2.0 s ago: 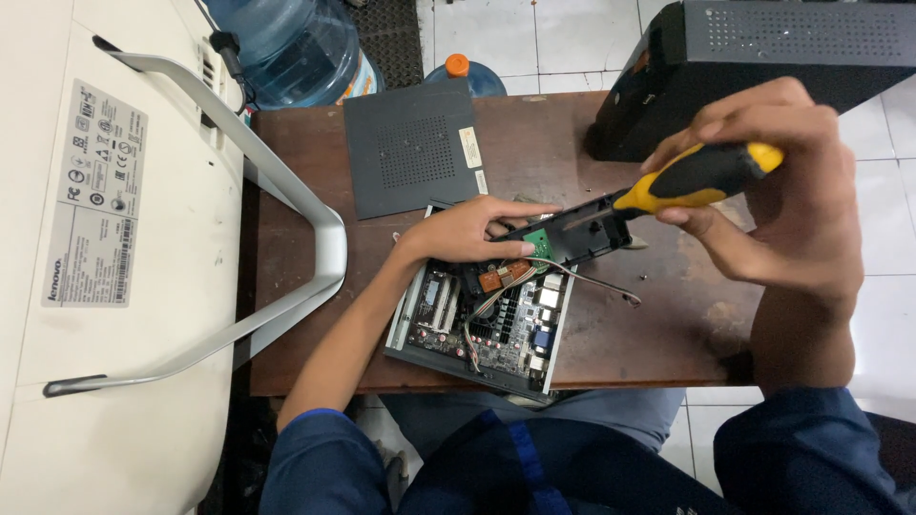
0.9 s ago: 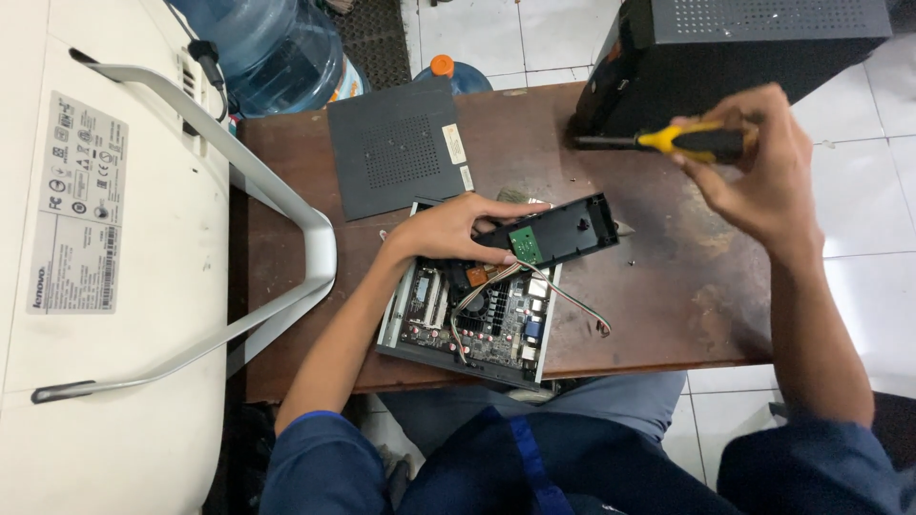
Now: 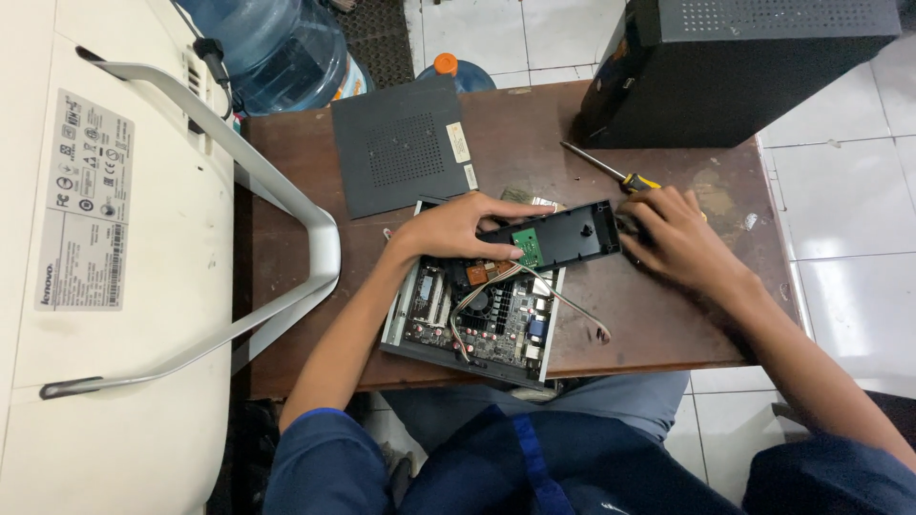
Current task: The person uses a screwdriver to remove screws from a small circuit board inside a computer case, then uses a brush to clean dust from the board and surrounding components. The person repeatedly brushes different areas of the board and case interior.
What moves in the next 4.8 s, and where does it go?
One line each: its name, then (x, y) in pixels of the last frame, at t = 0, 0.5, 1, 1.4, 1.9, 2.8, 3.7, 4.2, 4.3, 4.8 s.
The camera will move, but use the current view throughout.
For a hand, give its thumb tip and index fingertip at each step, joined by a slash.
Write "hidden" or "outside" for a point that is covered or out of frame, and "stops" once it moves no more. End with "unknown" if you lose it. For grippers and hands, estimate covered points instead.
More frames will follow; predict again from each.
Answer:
wooden-handled paintbrush: (625, 226) (625, 231) (650, 162) (662, 145) (691, 157) (603, 249) (607, 233) (625, 213) (624, 223) (627, 212)
black front panel with green circuit board: (544, 243) (543, 246) (548, 239) (552, 237) (557, 233) (557, 222) stops
left hand: (524, 251)/(554, 205) (525, 258)/(557, 197) (519, 264)/(530, 257) (520, 258)/(534, 255) (522, 264)/(510, 264) (516, 265)/(526, 220) (522, 259)/(558, 191) stops
right hand: (624, 239)/(624, 215) (627, 251)/(622, 223) (659, 210)/(655, 205) (605, 220)/(630, 203) (603, 222)/(636, 207) (648, 269)/(623, 237) (660, 229)/(625, 219) (650, 217)/(649, 200) (648, 224)/(646, 209) (648, 212)/(648, 202)

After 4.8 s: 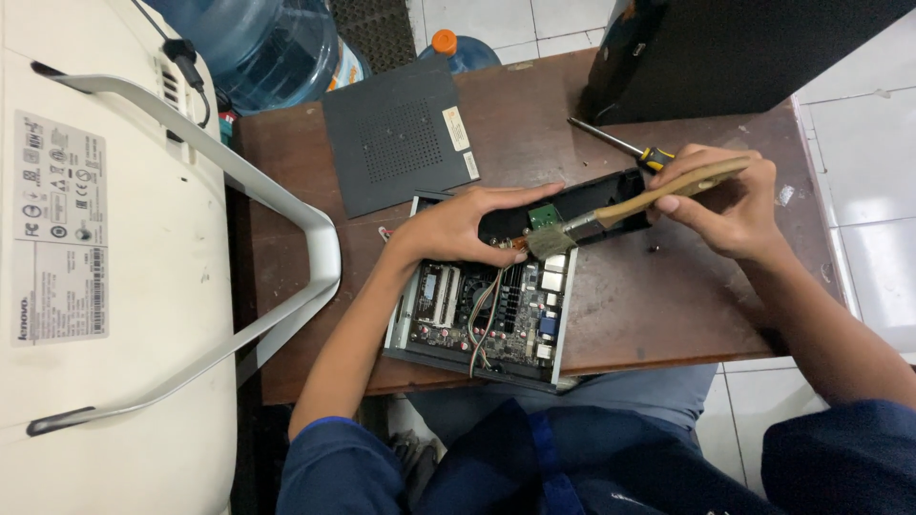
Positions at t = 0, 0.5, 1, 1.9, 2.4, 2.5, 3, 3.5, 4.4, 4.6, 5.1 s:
wooden-handled paintbrush: (624, 209) (642, 198) (638, 199) (640, 198) (633, 212) (631, 220) (634, 202) (648, 205) (646, 212) (645, 202) (639, 207)
right hand: (655, 199)/(655, 188) (682, 198)/(673, 181) (680, 193)/(672, 181) (679, 192)/(672, 178) (667, 207)/(663, 194) (662, 215)/(655, 198) (671, 207)/(662, 190) (690, 205)/(678, 194) (692, 212)/(672, 198) (682, 199)/(673, 197) (686, 208)/(665, 199)

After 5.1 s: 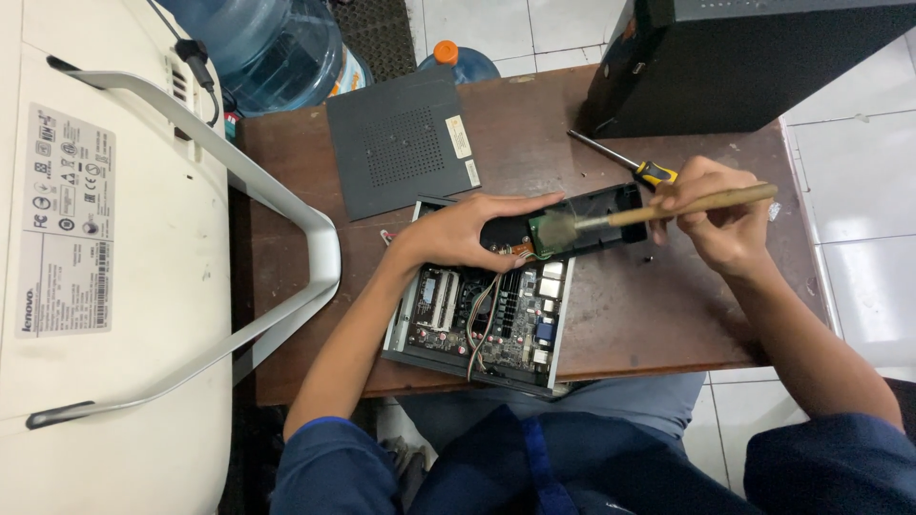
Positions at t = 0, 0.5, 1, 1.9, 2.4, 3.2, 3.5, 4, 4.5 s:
wooden-handled paintbrush: (641, 215) (643, 214) (643, 219) (639, 216) (630, 239) (634, 229) (636, 215) (639, 224) (631, 243)
right hand: (686, 216)/(666, 208) (686, 214)/(667, 210) (682, 224)/(665, 217) (676, 219)/(660, 214) (665, 236)/(646, 229) (672, 229)/(658, 223) (671, 214)/(662, 212) (677, 224)/(659, 216) (667, 246)/(647, 239)

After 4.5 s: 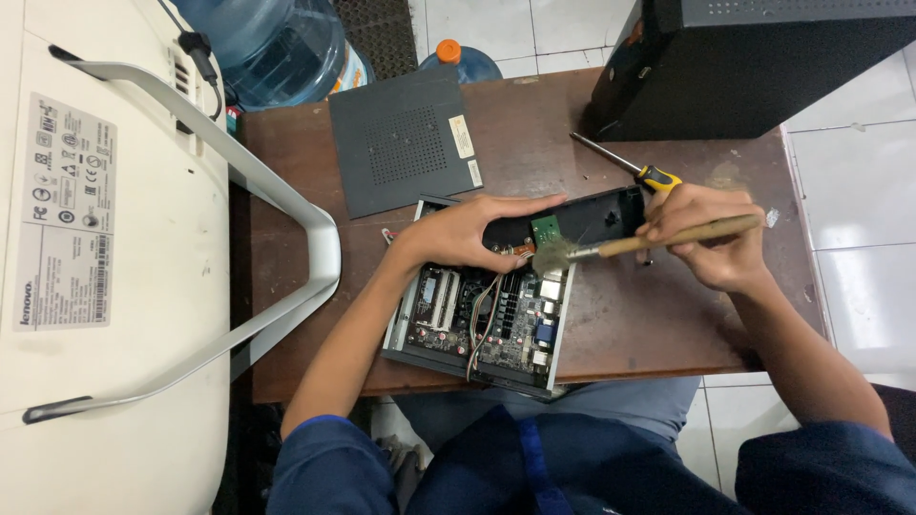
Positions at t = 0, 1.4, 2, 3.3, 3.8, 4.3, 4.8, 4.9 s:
yellow and black screwdriver: (648, 175) (648, 175) (648, 175) (653, 179) (702, 180) (795, 215) (778, 203) (747, 193)
wooden-handled paintbrush: (635, 243) (651, 231) (676, 219) (600, 258) stops
right hand: (671, 247)/(651, 239) (684, 235)/(662, 227) (719, 216)/(697, 207) (675, 204)/(674, 184) (736, 204)/(758, 153) outside/(902, 173) (765, 228)/(860, 145) (724, 218)/(768, 152)

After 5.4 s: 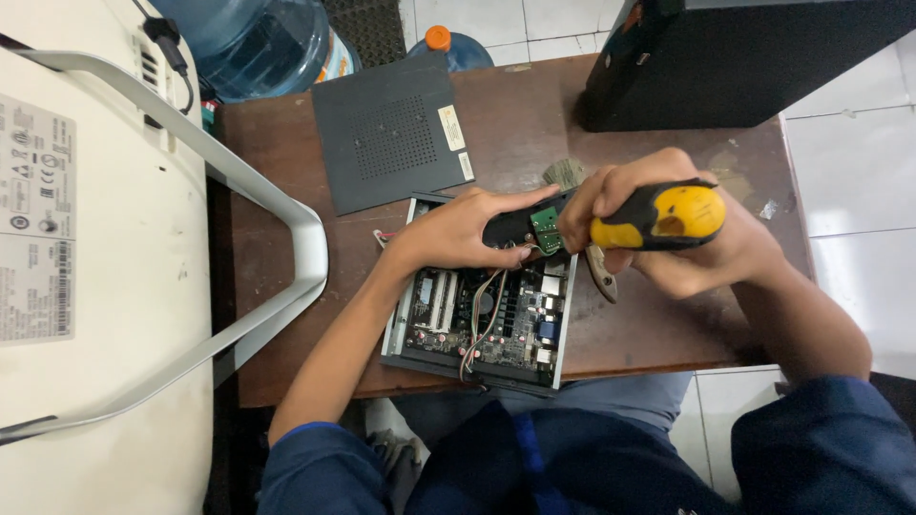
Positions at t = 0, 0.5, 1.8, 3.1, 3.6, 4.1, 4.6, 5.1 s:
yellow and black screwdriver: (630, 226) (610, 221) (601, 181) (588, 227) (588, 219) (592, 222) (591, 217) (583, 222)
right hand: (618, 256)/(609, 213) (599, 241)/(589, 209) (625, 193)/(635, 139) (596, 272)/(619, 231) (598, 270)/(622, 218) (604, 273)/(639, 230) (603, 288)/(651, 222) (562, 288)/(617, 242)

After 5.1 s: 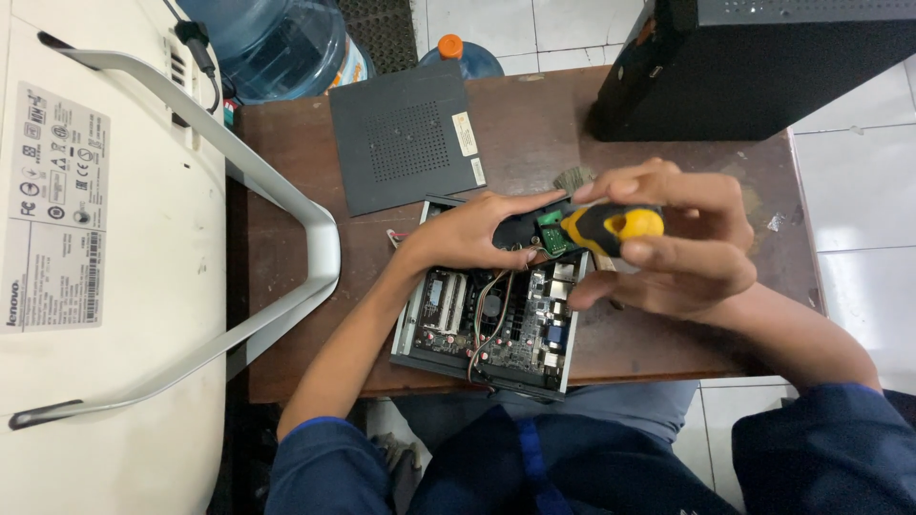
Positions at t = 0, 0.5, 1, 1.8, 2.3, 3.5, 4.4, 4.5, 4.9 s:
yellow and black screwdriver: (595, 226) (603, 203) (604, 204) (606, 185) (603, 189) (614, 189) (603, 198) stops
right hand: (572, 290)/(630, 246) (614, 228)/(631, 188) (632, 247)/(646, 182) (666, 185)/(668, 156) (652, 173)/(665, 173) (627, 213)/(653, 165) (633, 228)/(656, 186) (631, 230)/(668, 193) (670, 181)/(650, 166)

